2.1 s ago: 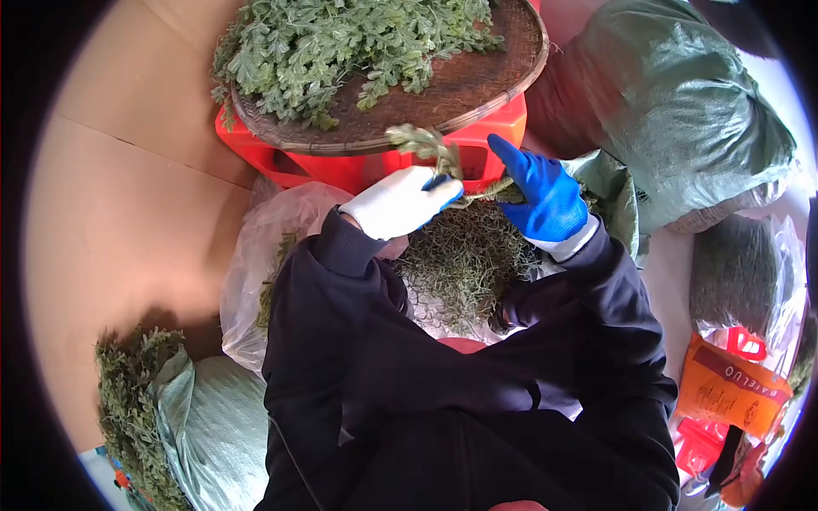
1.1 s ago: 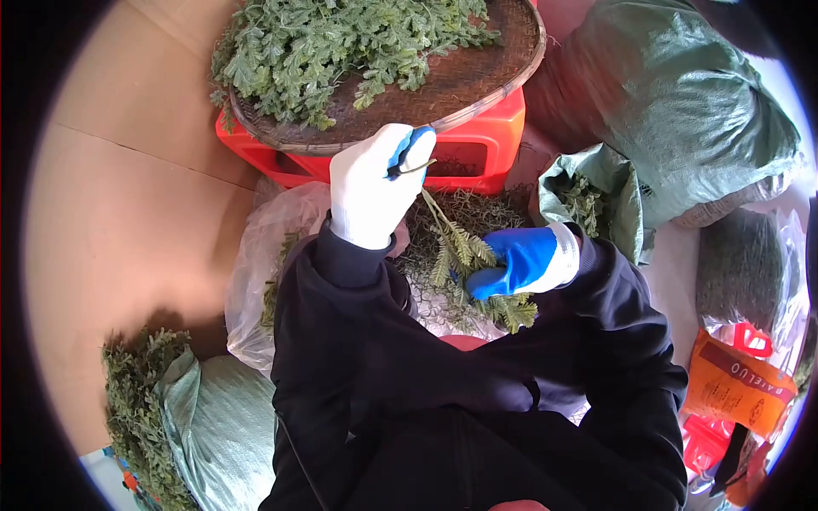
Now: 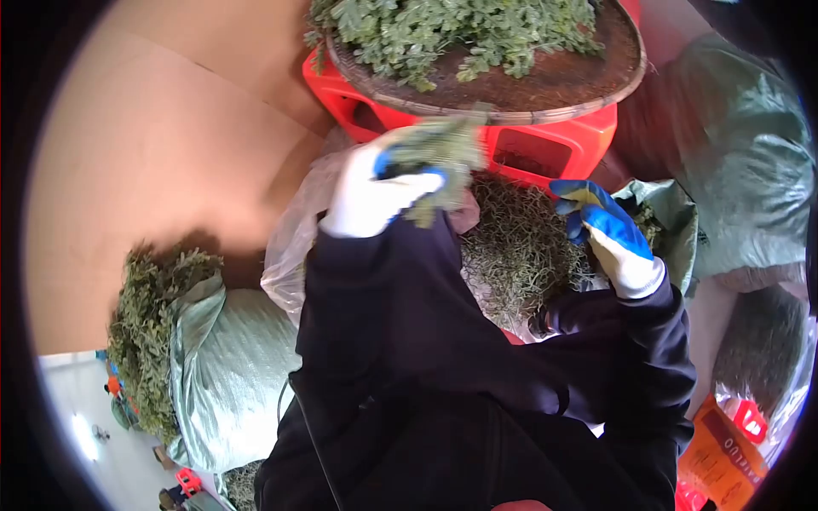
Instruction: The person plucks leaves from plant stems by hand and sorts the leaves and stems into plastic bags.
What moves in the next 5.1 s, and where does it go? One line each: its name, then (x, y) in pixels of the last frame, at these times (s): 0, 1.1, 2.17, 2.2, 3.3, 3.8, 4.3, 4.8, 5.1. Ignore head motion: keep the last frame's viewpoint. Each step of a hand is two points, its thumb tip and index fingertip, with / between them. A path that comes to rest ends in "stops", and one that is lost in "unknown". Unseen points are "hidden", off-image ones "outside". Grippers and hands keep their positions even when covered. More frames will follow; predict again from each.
green leafy sprig: hidden hidden (536, 61) (538, 55) (578, 168) (553, 161) (556, 141) (549, 163) (587, 218)
left hand: (435, 181)/(435, 133) (433, 74)/(433, 68) (516, 79)/(508, 67) (521, 73)/(514, 62) (578, 176)/(577, 169) (561, 152)/(567, 138) (565, 149)/(565, 128) (541, 126)/(555, 118) (585, 204)/(596, 212)
right hand: (587, 219)/(562, 192) (551, 252)/(544, 239) (592, 188)/(568, 181) (593, 186)/(570, 180) (599, 195)/(585, 173) (576, 199)/(563, 199) (551, 214)/(566, 185) (600, 221)/(579, 199) (634, 206)/(634, 157)

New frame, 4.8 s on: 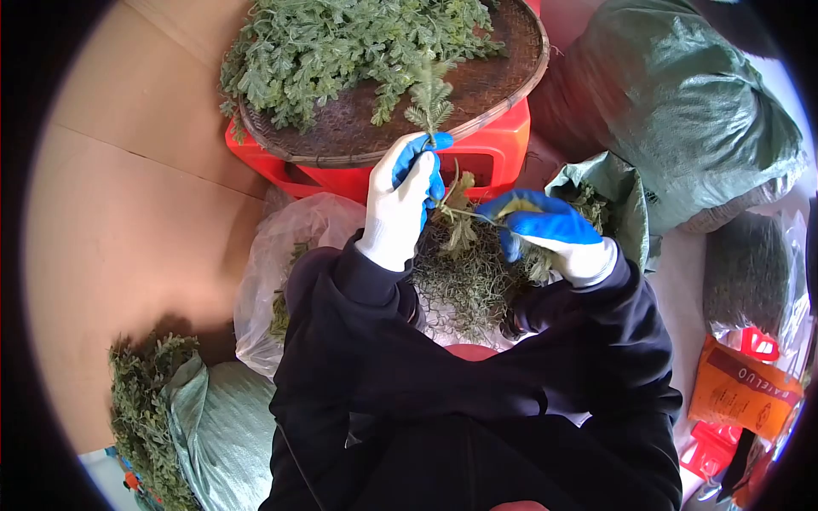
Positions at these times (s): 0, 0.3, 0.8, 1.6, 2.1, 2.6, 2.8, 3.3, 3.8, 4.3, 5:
green leafy sprig: (447, 192) (500, 232) (495, 233) (438, 317) (496, 223) (508, 232) (504, 213) (553, 202) (242, 228) hidden hidden
left hand: (432, 157)/(446, 143) (496, 219)/(511, 222) (495, 249)/(497, 245) (436, 310)/(433, 305) (491, 172)/(484, 197) (467, 146)/(477, 137) (501, 185)/(464, 142) (552, 242)/(545, 247) (242, 238)/(249, 234) (254, 257)/(219, 240) (330, 92)/(305, 83)
right hand: (511, 233)/(487, 217) (545, 208)/(535, 157) (547, 184)/(543, 155) (601, 274)/(588, 266) (599, 201)/(613, 186) (504, 183)/(485, 185) (523, 155)/(485, 161) (574, 136)/(565, 144) (514, 217)/(523, 200) (499, 244)/(494, 223) (502, 254)/(507, 249)

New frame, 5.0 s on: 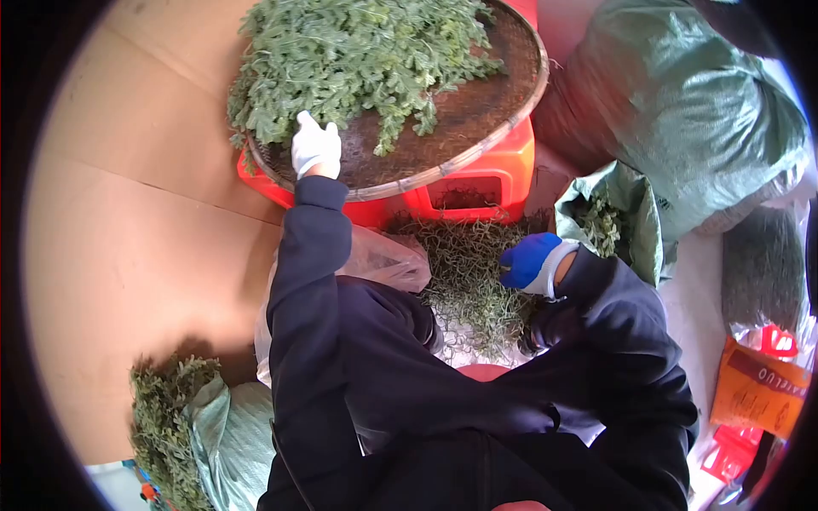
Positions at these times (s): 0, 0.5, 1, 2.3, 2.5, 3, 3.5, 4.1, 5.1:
green leafy sprig: hidden hidden (361, 89) (485, 232) (493, 252) (491, 228) (439, 278) (460, 268) (473, 205)
left hand: (333, 125)/(308, 117) (307, 115)/(300, 115) (376, 116)/(376, 117) (467, 219)/(467, 234) (477, 211)/(489, 224) (495, 196)/(515, 204) (494, 234)/(496, 258) (496, 217)/(493, 226) (465, 212)/(448, 214)
right hand: (509, 279)/(516, 273) (513, 279)/(515, 269) (511, 275)/(508, 260) (585, 186)/(553, 194) (558, 196)/(521, 193) (490, 264)/(487, 198) (532, 252)/(550, 155) (493, 278)/(458, 232) (615, 218)/(620, 214)

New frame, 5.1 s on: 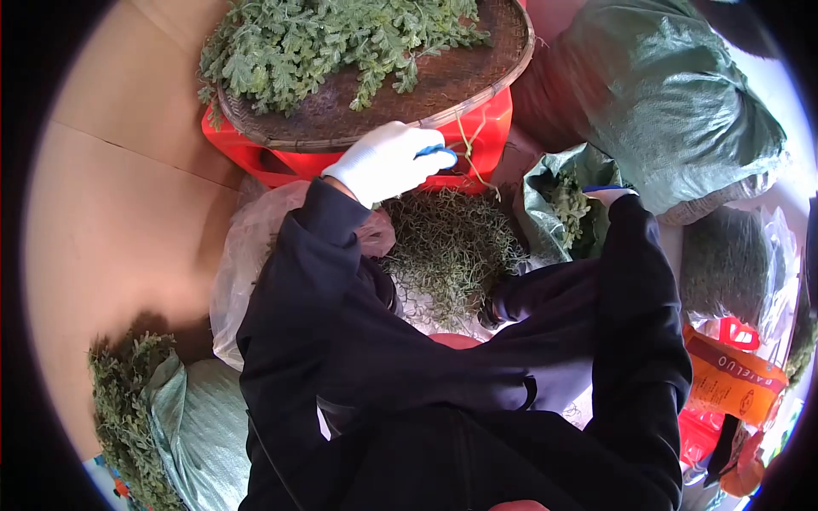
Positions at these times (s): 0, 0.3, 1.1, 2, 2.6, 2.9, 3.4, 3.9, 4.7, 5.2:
green leafy sprig: (458, 156) (482, 185) hidden hidden hidden hidden hidden hidden hidden hidden
green leafy sprig: hidden hidden hidden hidden hidden hidden (364, 52) (439, 127) (487, 128) (448, 116)
left hand: (450, 161)/(430, 163) (487, 196)/(467, 181) (253, 228)/(240, 226) (382, 99)/(367, 82) (382, 87)/(356, 51) (369, 74)/(358, 75) (369, 75)/(360, 72) (380, 90)/(391, 65) (483, 140)/(489, 140) (417, 81)/(434, 89)
right hand: (585, 194)/(589, 191) (505, 197)/(506, 136) (533, 224)/(532, 204) (487, 245)/(484, 218) (479, 223)/(466, 209) (472, 238)/(460, 221) (481, 212)/(469, 198) (534, 143)/(471, 136) (508, 215)/(468, 150) (536, 146)/(492, 137)

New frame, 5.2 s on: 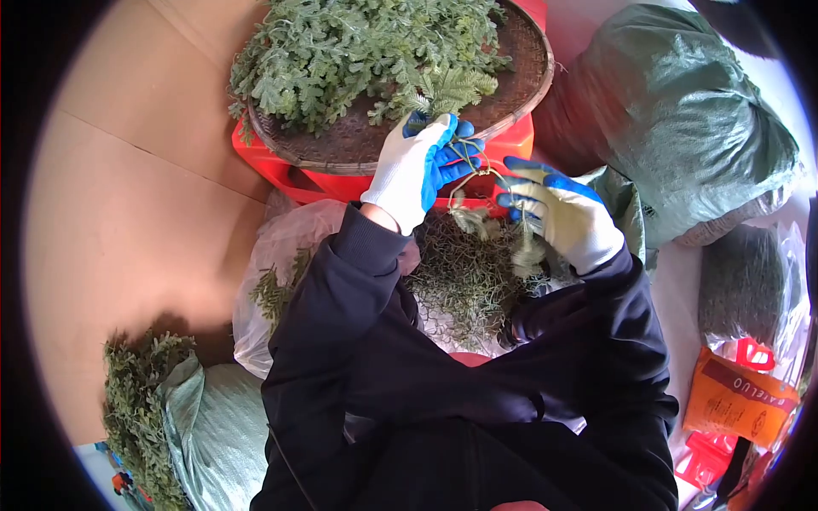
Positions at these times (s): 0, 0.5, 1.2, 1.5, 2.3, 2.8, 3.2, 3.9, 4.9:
green leafy sprig: (470, 147) (477, 156) (275, 110) (340, 88) (532, 175) (545, 175) (316, 95) hidden hidden
clear plastic bag of leaves: (281, 281) (281, 281) (281, 281) (281, 281) (281, 281) (281, 281) (281, 281) (281, 281) (302, 306)
left hand: (442, 114)/(457, 121) (462, 132)/(483, 144) (278, 107)/(285, 125) (329, 96)/(346, 106) (518, 197)/(513, 159) (494, 177)/(460, 137) (308, 96)/(326, 103) (264, 233)/(248, 220) (261, 314)/(252, 308)
right hand: (552, 177)/(512, 167) (486, 221)/(461, 204) (532, 293)/(516, 291) (597, 165)/(576, 185) (516, 217)/(493, 210) (512, 204)/(504, 219) (460, 318)/(452, 307) (455, 313)/(450, 282) (457, 306)/(451, 286)

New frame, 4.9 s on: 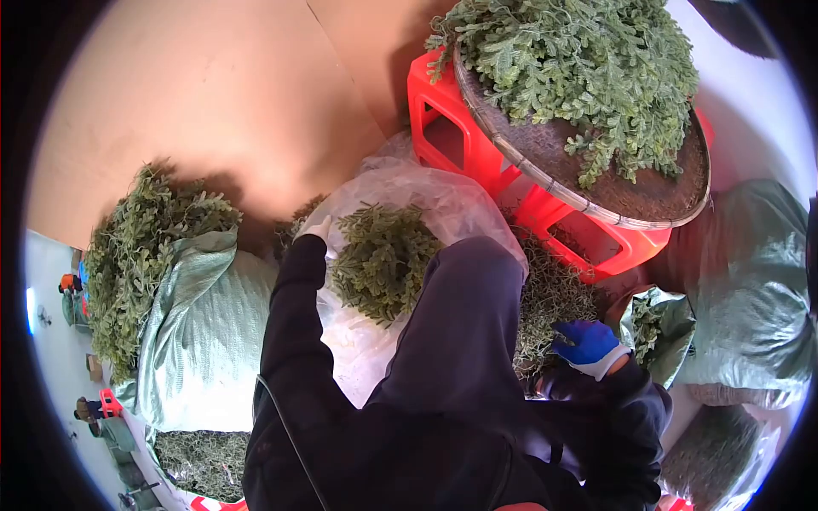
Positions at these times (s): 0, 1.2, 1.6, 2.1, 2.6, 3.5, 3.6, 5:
branched green leafy sprig: hidden hidden hidden hidden hidden hidden (604, 139) (660, 254)
clear plastic bag of leaves: (383, 255) (372, 248) (385, 241) (384, 253) (373, 247) (392, 234) stops
left hand: (333, 237)/(326, 226) (411, 316)/(407, 301) (391, 252)/(392, 231) (413, 313)/(416, 297) (295, 266)/(278, 265) (613, 170)/(604, 137) (598, 162)/(593, 151) (616, 138)/(616, 132)
right hand: (556, 347)/(556, 327) (567, 364)/(565, 343) (572, 375)/(568, 360) (576, 371)/(576, 359) (575, 370)/(577, 352) (573, 362)/(575, 347) (577, 359)/(580, 345) (683, 304)/(667, 286)

